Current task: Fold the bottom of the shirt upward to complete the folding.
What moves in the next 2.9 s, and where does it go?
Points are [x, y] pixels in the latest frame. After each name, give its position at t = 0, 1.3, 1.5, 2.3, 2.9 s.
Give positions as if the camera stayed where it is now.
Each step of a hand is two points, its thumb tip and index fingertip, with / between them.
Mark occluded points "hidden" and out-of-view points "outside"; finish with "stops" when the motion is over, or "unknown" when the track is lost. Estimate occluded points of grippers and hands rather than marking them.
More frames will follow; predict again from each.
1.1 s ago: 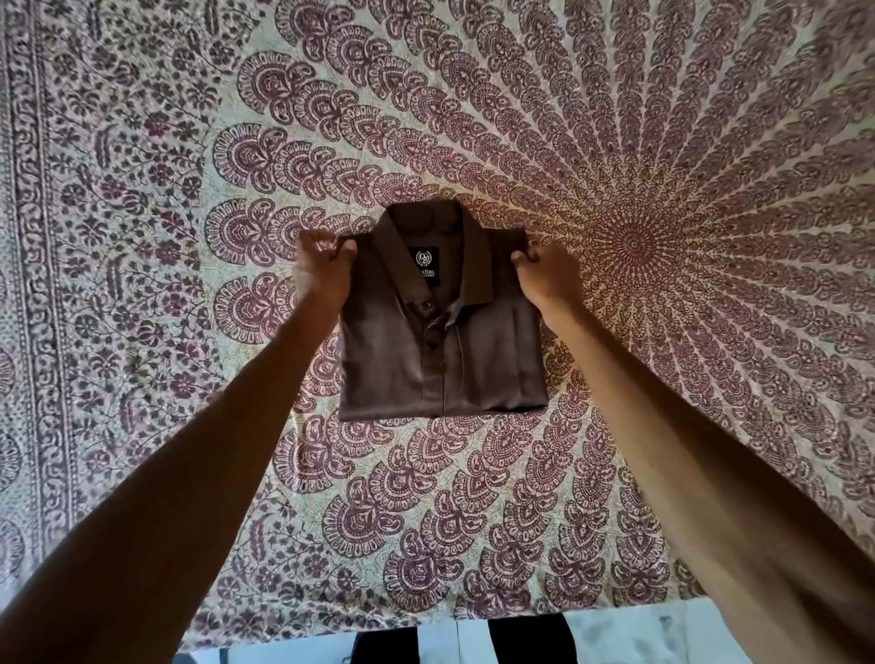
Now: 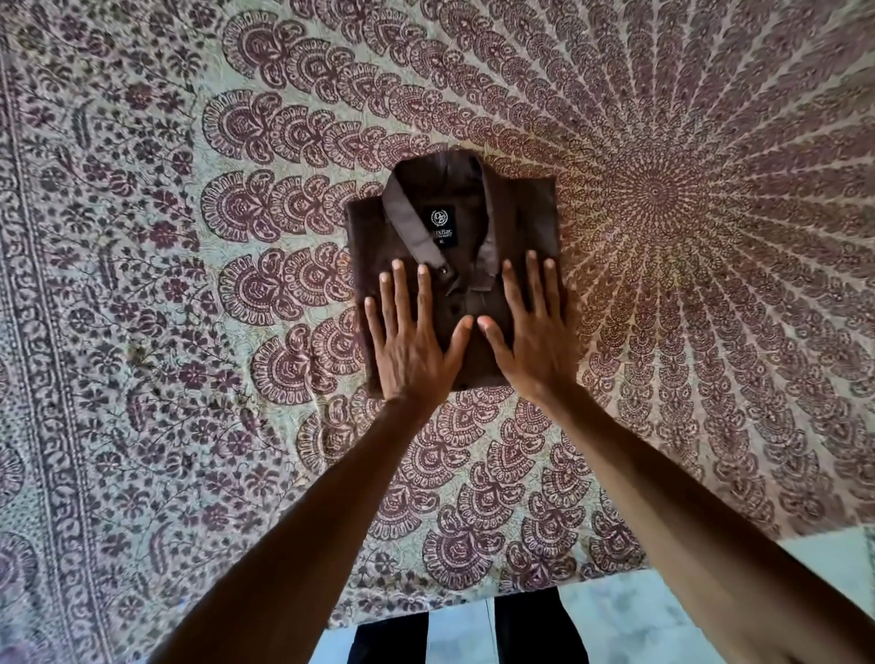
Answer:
folded brown collared shirt: [455, 285] [317, 453] [167, 574] [6, 644] [6, 644]
left hand: [464, 317]/[418, 273] [194, 411]/[213, 408] [39, 538]/[76, 531] outside [37, 627]/outside
right hand: [486, 317]/[512, 266] [411, 401]/[420, 405] [258, 520]/[292, 496] [80, 565]/[123, 507] [80, 623]/[140, 547]

